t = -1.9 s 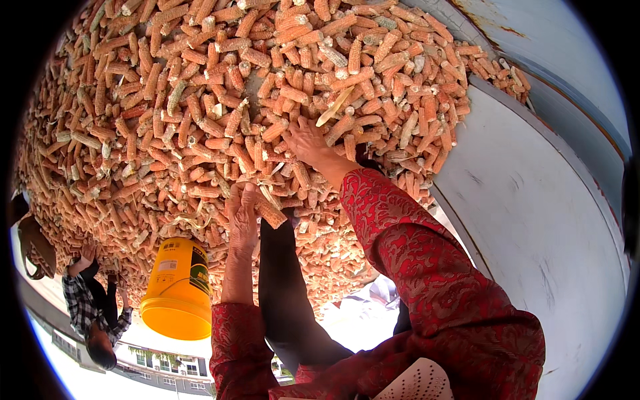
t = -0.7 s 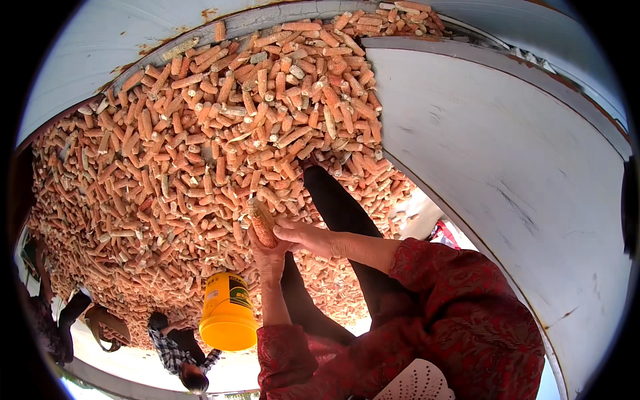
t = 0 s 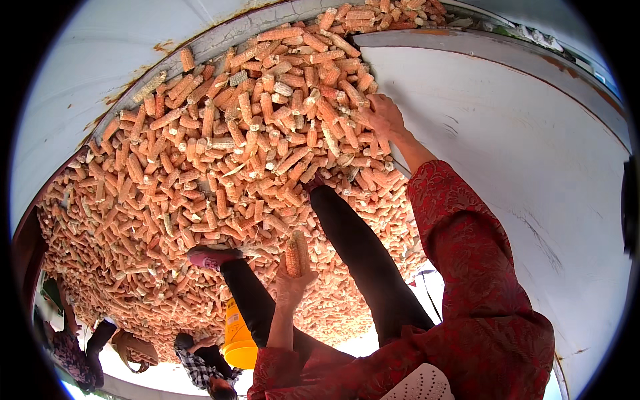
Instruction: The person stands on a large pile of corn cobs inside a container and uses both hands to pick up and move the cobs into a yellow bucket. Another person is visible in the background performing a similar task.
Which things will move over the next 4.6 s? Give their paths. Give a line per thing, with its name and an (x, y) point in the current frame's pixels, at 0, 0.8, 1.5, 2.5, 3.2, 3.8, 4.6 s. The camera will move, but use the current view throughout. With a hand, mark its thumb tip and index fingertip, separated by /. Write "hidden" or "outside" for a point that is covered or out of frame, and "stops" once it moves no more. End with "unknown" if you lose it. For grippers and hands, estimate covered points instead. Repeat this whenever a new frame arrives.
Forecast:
bunch of orange corn cobs: (295, 255) (262, 237) (254, 238) (244, 241) (233, 244) (197, 336) hidden
left hand: (315, 271)/(302, 252) (283, 251)/(273, 238) (274, 252)/(265, 237) (264, 257)/(259, 248) (235, 257)/(240, 234) (205, 339)/(202, 324) (218, 350)/(220, 340)
right hand: (360, 108)/(368, 94) (334, 119)/(344, 97) (369, 204)/(355, 189) (330, 116)/(347, 98) (246, 251)/(240, 220) (197, 346)/(187, 327) (180, 327)/(181, 314)

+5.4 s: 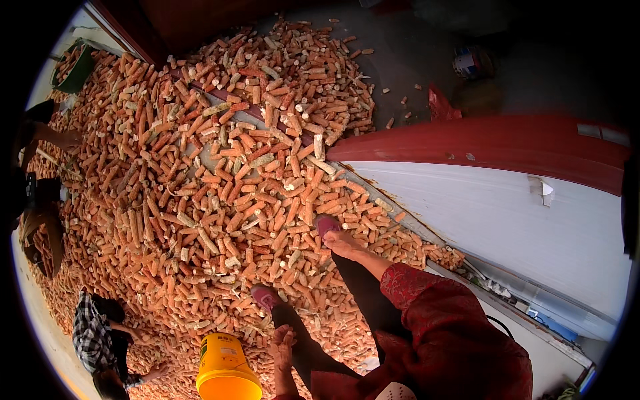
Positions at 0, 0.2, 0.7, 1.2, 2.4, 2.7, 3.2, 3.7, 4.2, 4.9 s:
handful of pale orange corn cobs: hidden hidden hidden hidden hidden (258, 161) (243, 191) (200, 245) outside hidden
pale greenish corn cob: hidden hidden hidden hidden (240, 204) (239, 204) (227, 218) hidden hidden hidden
left hand: (290, 332)/(288, 326) (303, 314)/(302, 311) (263, 262)/(259, 258) (243, 214)/(234, 205) (248, 210)/(238, 205) (244, 211)/(237, 207) (231, 217)/(226, 207) (213, 244)/(190, 236) (211, 396)/outside (182, 276)/(168, 275)
right hand: (322, 245)/(323, 241) (330, 237)/(327, 231) (303, 169)/(298, 159) (261, 168)/(256, 149) (263, 151)/(266, 134) (261, 172)/(264, 153) (246, 203)/(245, 179) (214, 257)/(197, 240) (240, 239)/(227, 230) (224, 258)/(213, 254)

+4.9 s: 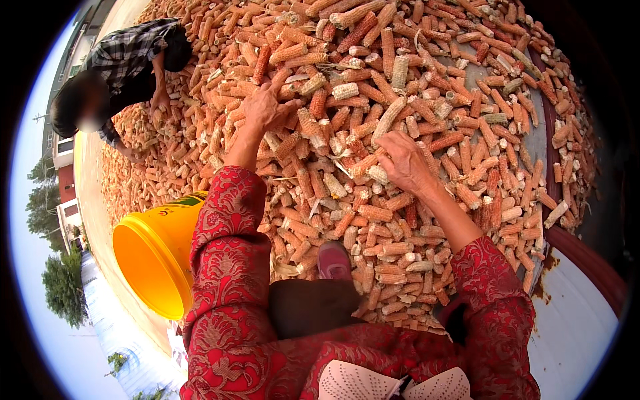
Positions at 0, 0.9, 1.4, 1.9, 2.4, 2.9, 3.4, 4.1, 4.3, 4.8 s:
left hand: (300, 104)/(286, 84) (291, 215)/(289, 195) (278, 164)/(281, 152) (298, 109)/(290, 111) (298, 114)/(296, 116) (329, 172)/(330, 132) (336, 172)/(338, 144) (357, 93)/(356, 94) (364, 94)/(351, 89) (419, 208)/(432, 191)
right hand: (383, 160)/(378, 139) (314, 228)/(309, 205) (351, 169)/(343, 145) (357, 112)/(369, 86) (347, 133)/(352, 98) (367, 189)/(364, 158) (400, 226)/(395, 193) (379, 98)/(367, 66) (386, 100)/(372, 66) (461, 208)/(450, 174)

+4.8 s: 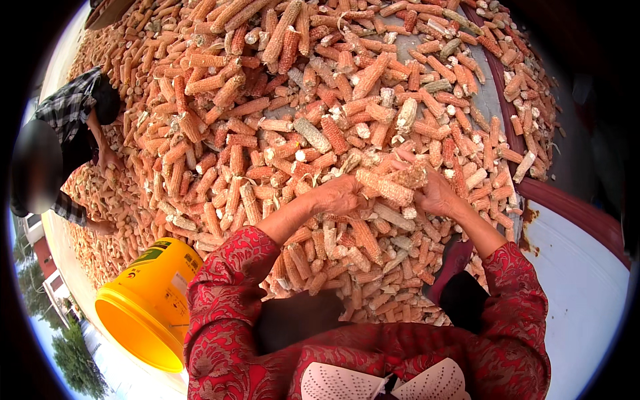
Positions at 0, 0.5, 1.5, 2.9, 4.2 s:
bunch of cream and orange corn cobs: (402, 178) (292, 107) (318, 179) (240, 223) hidden
left hand: (372, 204)/(382, 182) (290, 141)/(293, 122) (307, 213)/(313, 179) (225, 251)/(236, 202) (312, 33)/(288, 15)
right hand: (418, 190)/(396, 159) (419, 150)/(408, 132) (352, 202)/(358, 188) (243, 230)/(255, 159) (313, 254)/(306, 244)

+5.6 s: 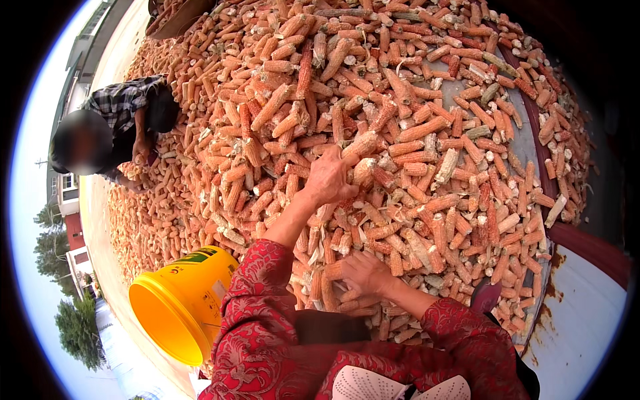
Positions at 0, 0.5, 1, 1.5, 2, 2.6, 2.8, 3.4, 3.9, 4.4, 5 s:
pair of light orange corn cobs: (361, 155) (111, 323) hidden hidden hidden hidden hidden hidden hidden hidden hidden
long red corn cob: (304, 72) (304, 72) (304, 72) (302, 59) (354, 158) (129, 338) hidden hidden hidden hidden hidden
tan corn cob: hidden hidden hidden hidden hidden hidden hidden (322, 98) (322, 98) (369, 156) (129, 300)
left hand: (352, 189)/(353, 162) (120, 312)/(99, 311) (262, 116)/(242, 110) (305, 82)/(289, 82) (324, 163)/(324, 151) (142, 321)/(137, 324) (163, 283)/(144, 287) (328, 131)/(322, 121) (338, 117)/(318, 108) (356, 178)/(351, 157) (144, 295)/(117, 303)

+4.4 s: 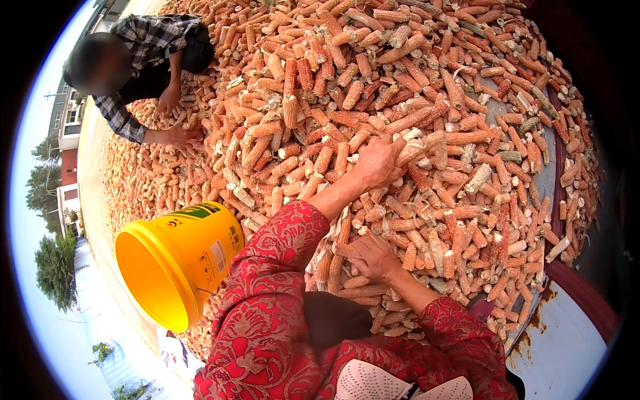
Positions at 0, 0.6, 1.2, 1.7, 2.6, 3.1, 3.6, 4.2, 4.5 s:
tan corn cob: (418, 148) (119, 253) hidden hidden hidden hidden hidden hidden hidden
short orange corn cob: (348, 250) (350, 248) (352, 250) (349, 251) (352, 249) (365, 128) (349, 183) (384, 250) (372, 200)
left hand: (393, 165)/(392, 143) (137, 248)/(104, 255) (288, 96)/(262, 81) (331, 116)/(316, 92) (280, 126)/(271, 120) (287, 146)/(296, 137) (299, 202)/(312, 175) (291, 127)/(290, 122) (301, 110)/(296, 118)
right hand: (355, 259)/(357, 245) (355, 258)/(359, 242) (357, 259)/(360, 242) (355, 259)/(359, 242) (357, 258)/(361, 243) (372, 132)/(374, 117) (365, 191)/(338, 171) (394, 259)/(386, 235) (368, 211)/(365, 184)

